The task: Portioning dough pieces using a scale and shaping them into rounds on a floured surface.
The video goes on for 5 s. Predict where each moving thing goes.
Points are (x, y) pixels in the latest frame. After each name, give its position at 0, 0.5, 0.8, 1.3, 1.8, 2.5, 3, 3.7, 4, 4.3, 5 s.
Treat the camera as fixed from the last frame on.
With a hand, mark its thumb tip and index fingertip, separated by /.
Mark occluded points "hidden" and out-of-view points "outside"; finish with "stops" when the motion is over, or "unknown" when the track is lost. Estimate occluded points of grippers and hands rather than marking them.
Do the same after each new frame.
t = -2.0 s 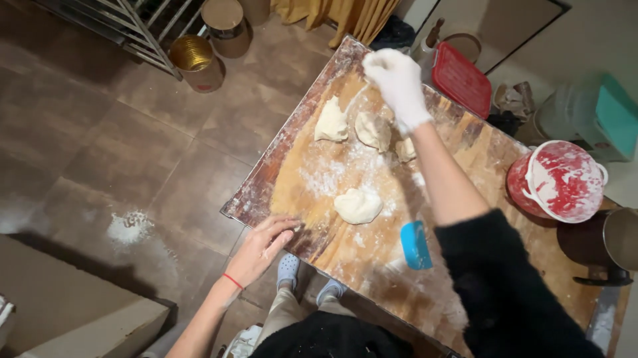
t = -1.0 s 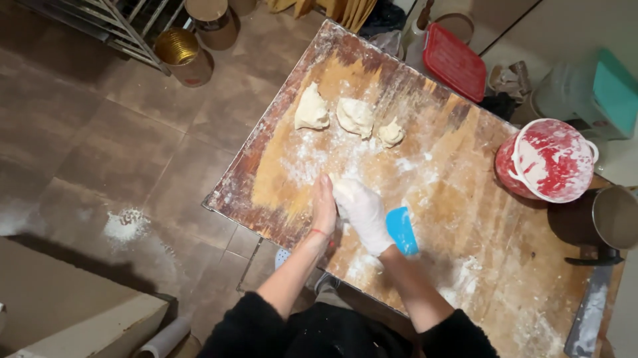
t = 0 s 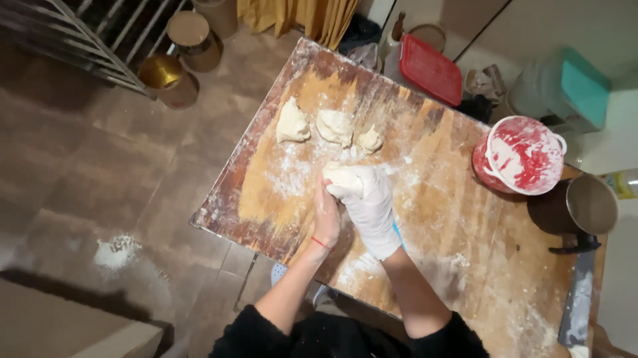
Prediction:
large smooth dough piece: (344, 182) (356, 181) (338, 174) (361, 177) (376, 188) (381, 183) (342, 167) (393, 185) (343, 172) (389, 186) (320, 164)
left hand: (329, 184)/(334, 161) (336, 175)/(346, 151) (337, 165)/(345, 160) (360, 188)/(345, 159) (379, 187)/(380, 174) (358, 172)/(357, 156) (336, 158)/(351, 147) (410, 207)/(394, 159) (321, 155)/(337, 144) (368, 166)/(372, 151) (291, 149)/(311, 147)
right hand: (332, 190)/(337, 177) (349, 168)/(352, 146) (387, 176)/(370, 159) (379, 174)/(378, 166) (426, 168)/(399, 128) (408, 184)/(404, 168) (446, 182)/(412, 138) (468, 172)/(431, 129) (464, 195)/(428, 142) (465, 198)/(434, 144) (477, 162)/(438, 123)

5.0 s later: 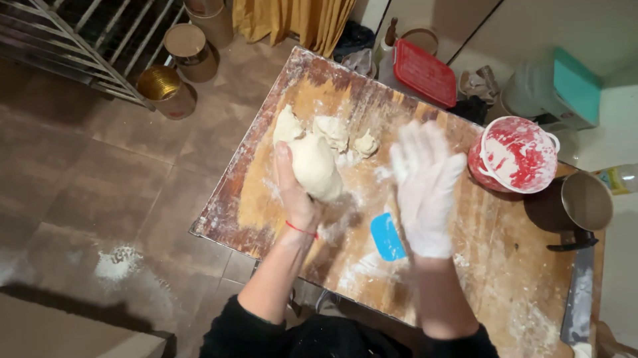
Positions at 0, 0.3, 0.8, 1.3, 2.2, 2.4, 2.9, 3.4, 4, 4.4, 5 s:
large smooth dough piece: (314, 168) (339, 190) (334, 203) (345, 200) (374, 193) (359, 183) (381, 191) (376, 186) (411, 179) (416, 192) (407, 185)
left hand: (286, 154)/(305, 152) (366, 218)/(347, 190) (360, 224)/(358, 202) (375, 221)/(376, 203) (356, 177)/(363, 172) (328, 160)/(344, 154) (359, 173)/(351, 157) (376, 177)/(374, 163) (391, 166)/(371, 133) (414, 184)/(407, 162) (390, 171)/(376, 133)
right hand: (466, 160)/(428, 124) (449, 194)/(430, 172) (465, 201)/(444, 188) (441, 200)/(421, 185) (379, 184)/(395, 169) (416, 190)/(419, 166) (399, 191)/(390, 176) (473, 165)/(426, 121) (436, 193)/(425, 165) (485, 186)/(438, 145) (425, 198)/(421, 174)

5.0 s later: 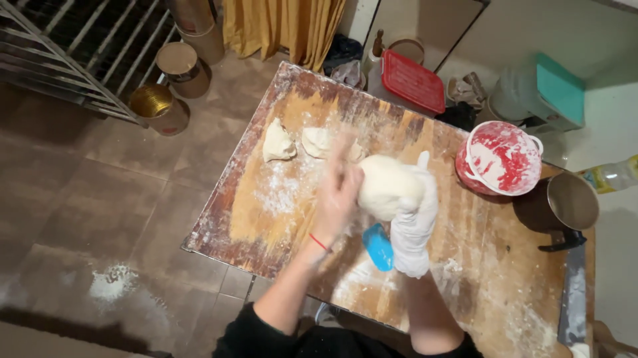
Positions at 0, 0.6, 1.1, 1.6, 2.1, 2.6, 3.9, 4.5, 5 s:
large smooth dough piece: (388, 187) (369, 194) (384, 180) (330, 198) (322, 207) (329, 202) (290, 219) (302, 207) (318, 205)
left hand: (369, 174)/(355, 137) (341, 164)/(369, 170) (371, 168)/(363, 152) (317, 178)/(331, 178) (332, 214)/(332, 199) (343, 205)/(329, 187) (310, 228)/(290, 208) (312, 207)/(301, 192) (326, 201)/(313, 183)
right hand: (404, 199)/(401, 176) (473, 190)/(442, 134) (423, 197)/(419, 169) (473, 184)/(450, 148) (456, 223)/(442, 207) (435, 217)/(421, 203) (437, 230)/(422, 220) (436, 220)/(417, 214) (428, 216)/(409, 209)

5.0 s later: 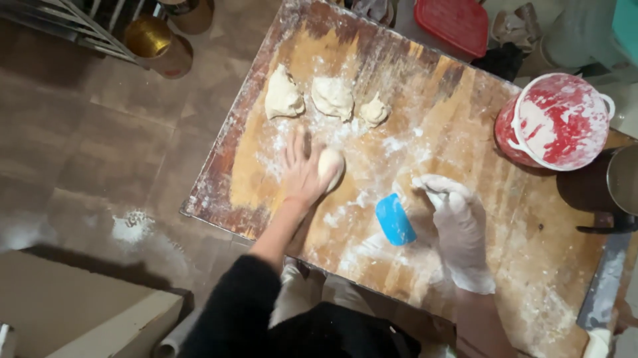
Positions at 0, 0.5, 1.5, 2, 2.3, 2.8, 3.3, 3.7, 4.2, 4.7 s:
large smooth dough piece: (327, 169) (320, 158) (335, 179) (337, 192) (339, 188) (341, 182) (337, 189) (332, 180) (328, 222) (346, 160)
left hand: (337, 164)/(323, 144) (326, 159)/(309, 140) (339, 181)/(333, 157) (348, 213)/(352, 199) (372, 161)/(362, 153) (357, 197)/(355, 168) (354, 217)/(357, 186) (377, 169)/(367, 136) (350, 260)/(345, 225) (387, 123)/(371, 90)
right hand: (456, 198)/(433, 186) (455, 199)/(431, 185) (446, 195)/(428, 184) (458, 206)/(440, 193) (438, 205)/(421, 191) (459, 204)/(442, 193) (443, 213)/(426, 200) (445, 205)/(427, 195) (462, 222)/(439, 210) (453, 211)/(429, 198)

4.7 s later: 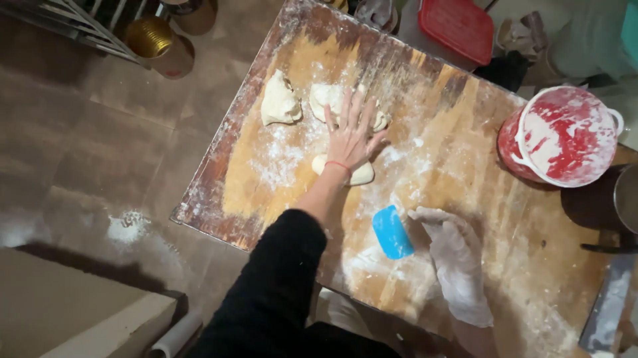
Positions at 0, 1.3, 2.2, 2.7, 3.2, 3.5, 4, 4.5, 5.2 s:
large smooth dough piece: (344, 169) (328, 218) (338, 198) (340, 210) (350, 160) (341, 197) (351, 166) (339, 217) (343, 199)
left hand: (386, 133)/(371, 99) (358, 234)/(348, 217) (378, 205)/(368, 169) (372, 252)/(362, 210) (383, 144)/(371, 112) (356, 225)/(354, 196) (356, 144)/(336, 112) (346, 284)/(344, 240) (360, 240)/(343, 186)
right hand: (452, 227)/(428, 213) (447, 245)/(431, 231) (446, 243)/(425, 231) (449, 250)/(429, 241) (389, 208)/(406, 184) (358, 214)/(366, 183) (364, 157)/(378, 131) (344, 248)/(357, 220) (367, 194)/(381, 164)

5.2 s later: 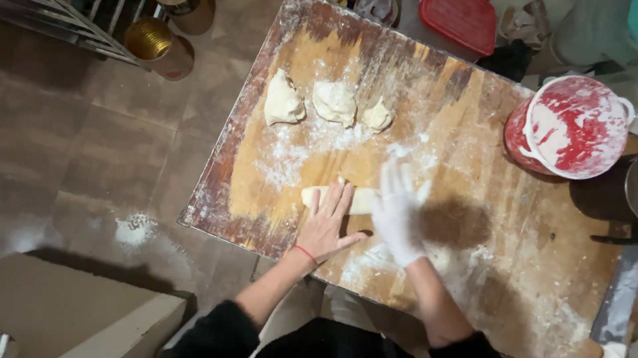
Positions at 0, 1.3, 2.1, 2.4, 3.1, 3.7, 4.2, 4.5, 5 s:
large smooth dough piece: (348, 200) (345, 188) (338, 188) (342, 190) stops
left hand: (366, 241)/(347, 187) (342, 207)/(339, 172) (302, 184)/(318, 174) (512, 182)/(523, 151) (520, 170)/(524, 166) (503, 181)/(513, 169) (390, 240)/(377, 188) (373, 233)/(363, 185) (343, 229)/(348, 189)
right hand: (372, 194)/(385, 164) (339, 219)/(356, 180) (334, 209)/(355, 168) (475, 232)/(511, 209) (584, 278)/(609, 261) (549, 272)/(565, 256) (432, 243)/(443, 221) (378, 221)/(392, 195) (346, 223)/(363, 185)

